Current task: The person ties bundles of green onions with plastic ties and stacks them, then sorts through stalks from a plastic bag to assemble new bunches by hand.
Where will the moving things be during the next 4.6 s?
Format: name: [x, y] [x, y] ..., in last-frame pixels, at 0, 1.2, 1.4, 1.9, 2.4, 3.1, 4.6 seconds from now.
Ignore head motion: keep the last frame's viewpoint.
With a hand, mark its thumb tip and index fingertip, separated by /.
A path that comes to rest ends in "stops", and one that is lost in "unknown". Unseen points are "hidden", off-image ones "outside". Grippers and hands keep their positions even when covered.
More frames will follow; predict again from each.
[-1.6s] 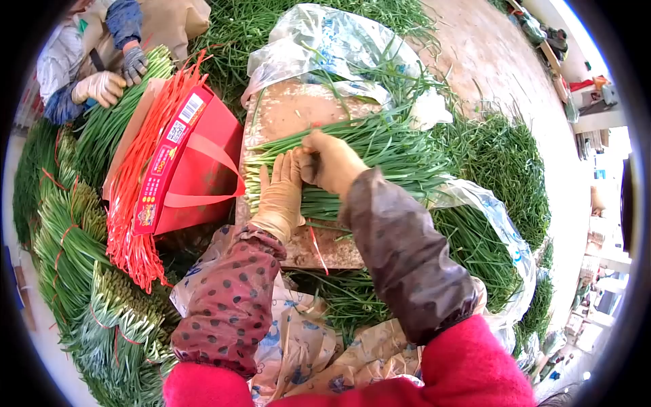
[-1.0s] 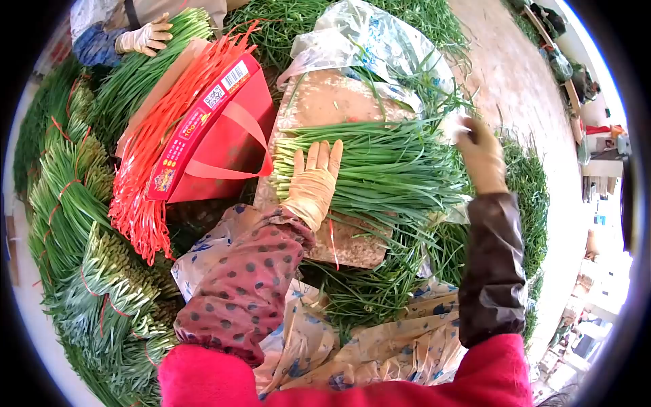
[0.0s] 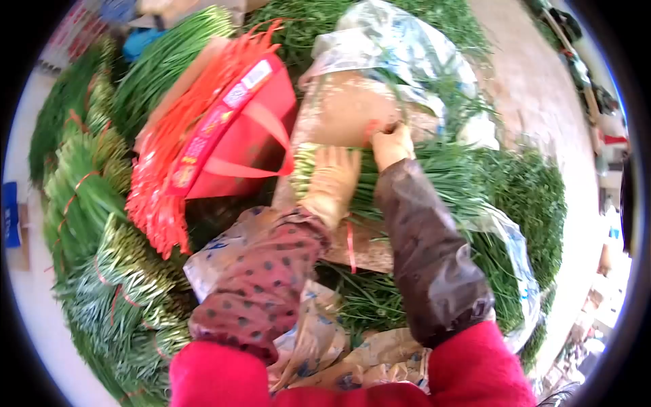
bundle of green onions: [387, 178] [389, 185] [388, 188] [390, 184] [397, 180] [396, 185] [409, 177]
red plastic tie: [350, 234] [354, 244] [349, 238] [353, 144] [346, 165] [345, 166] [364, 128]
left hand: [346, 177]/[352, 155] [345, 234]/[357, 220] [353, 249]/[352, 243] [350, 251]/[355, 246] [353, 180]/[358, 186] [351, 178]/[354, 183] [358, 167]/[354, 159]
right hand: [378, 130]/[389, 131] [353, 152]/[355, 148] [350, 149]/[354, 144] [351, 153]/[357, 145] [354, 156]/[356, 151] [358, 164]/[360, 160] [373, 130]/[371, 123]

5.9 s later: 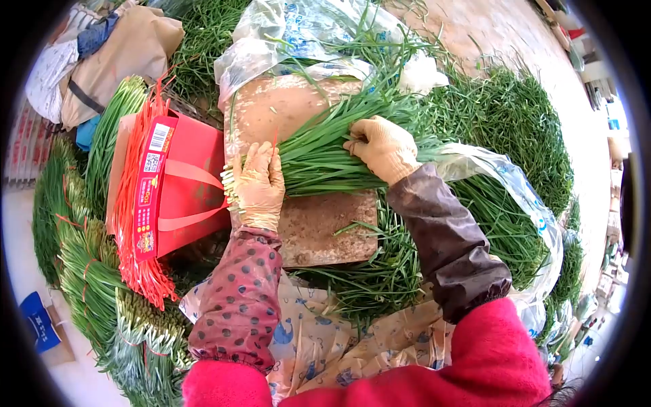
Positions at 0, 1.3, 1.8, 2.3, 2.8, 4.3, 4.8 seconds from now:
bundle of green onions: [325, 155] [315, 157] [322, 157] [316, 158] [306, 163] [338, 147] [349, 126]
red plastic tie: [277, 146] [288, 146] [287, 147] [288, 149] [284, 151] [278, 181] [287, 178]
left hand: [275, 156]/[272, 152] [275, 160]/[272, 154] [276, 159]/[273, 152] [277, 162]/[275, 155] [275, 160]/[272, 152] [255, 170]/[255, 162] [273, 170]/[272, 161]
right hand: [347, 144]/[357, 136] [329, 157]/[338, 148] [283, 234]/[285, 226] [366, 140]/[373, 128] [298, 171]/[301, 164] [401, 130]/[358, 92] [362, 99]/[300, 78]

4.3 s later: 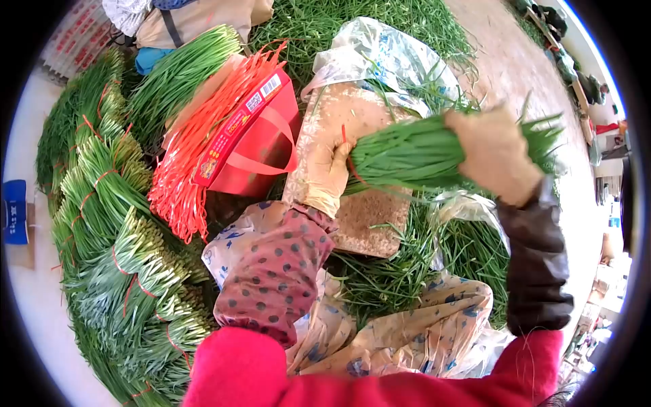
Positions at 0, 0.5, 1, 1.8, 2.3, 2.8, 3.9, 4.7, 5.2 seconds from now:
bundle of green onions: [417, 155] [430, 145] [410, 165] [393, 160] [403, 174] [405, 181] [405, 181] [405, 181] [417, 184]
red plastic tie: [352, 166] [362, 168] [370, 174] [372, 184] [373, 190] [376, 201] [375, 196] [375, 196] [380, 203]
left hand: [348, 148]/[351, 142] [356, 155]/[358, 148] [367, 161]/[365, 156] [355, 162]/[353, 164] [367, 176]/[360, 159] [175, 164]/[183, 153] [112, 190]/[117, 179] [90, 139]/[92, 143] [344, 226]/[367, 156]
right hand: [469, 153]/[454, 124] [462, 128]/[438, 104] [392, 176]/[391, 168] [360, 181]/[356, 175] [371, 194]/[369, 189] [386, 261]/[382, 254] [370, 289]/[367, 285] [362, 287]/[366, 284] [368, 299]/[365, 291]

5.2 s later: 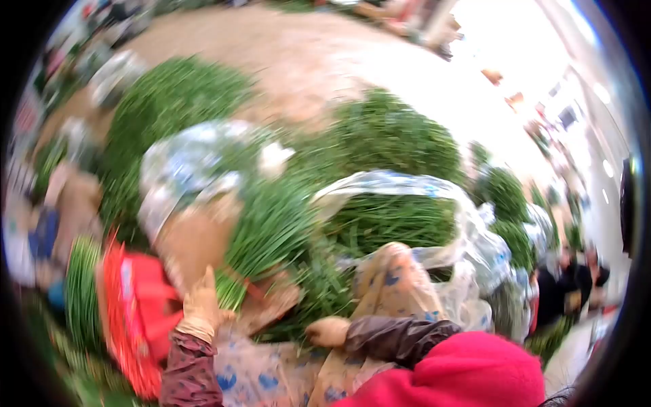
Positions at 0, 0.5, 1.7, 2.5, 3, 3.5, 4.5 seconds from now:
bundle of green onions: [259, 244] [249, 221] hidden outside stops
red plastic tie: [244, 283] hidden hidden outside outside stops
left hand: [233, 318]/[204, 267] [241, 252]/[229, 221] unknown
right hand: [313, 340]/[309, 336] [321, 341]/[318, 337] [347, 338]/[345, 332] [339, 327]/[337, 323] [340, 324]/[339, 319] [341, 328]/[340, 324] [345, 326]/[345, 322]

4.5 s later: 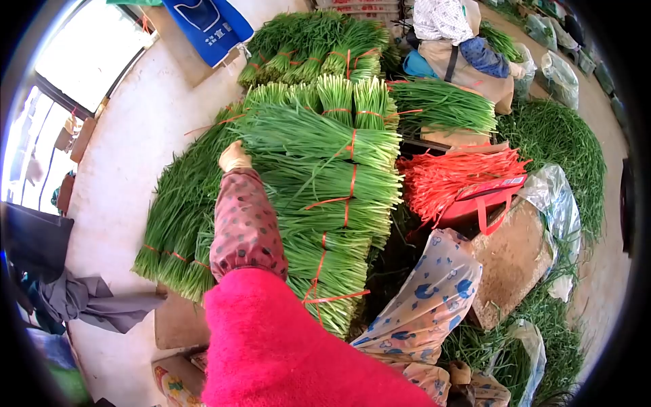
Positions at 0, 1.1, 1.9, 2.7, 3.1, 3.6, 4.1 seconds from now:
single green onion leaf: [323, 167] [323, 167] [323, 167] [325, 159] [350, 183] [399, 291] [399, 291]
left hand: [238, 140]/[240, 139] [283, 141]/[284, 134] [262, 132]/[263, 131] [319, 161]/[315, 161] [357, 177]/[366, 175] [385, 202]/[381, 202] [326, 155]/[314, 149]

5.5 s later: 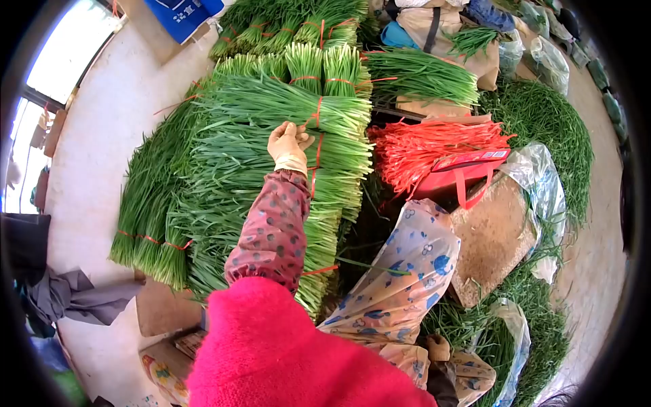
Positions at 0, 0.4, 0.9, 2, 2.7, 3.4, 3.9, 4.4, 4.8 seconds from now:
clear plastic bag of green stalks: [500, 346] [500, 346] [500, 346] [500, 346] [500, 346] [500, 346] [519, 362] [525, 354] [515, 364]
left hand: [290, 122]/[288, 123] [292, 113]/[289, 119] [300, 124]/[297, 126] [308, 128]/[317, 92] [286, 115]/[299, 81] [503, 326]/[527, 315] [528, 310]/[535, 307] [527, 313]/[536, 314] [520, 309]/[529, 311]
right hand: [430, 337]/[429, 336] [429, 336]/[429, 335] [429, 336]/[429, 334] [428, 340]/[426, 339] [440, 347]/[440, 341] [497, 391]/[503, 388] [505, 336]/[508, 331] [516, 325]/[518, 327] [515, 327]/[517, 329]

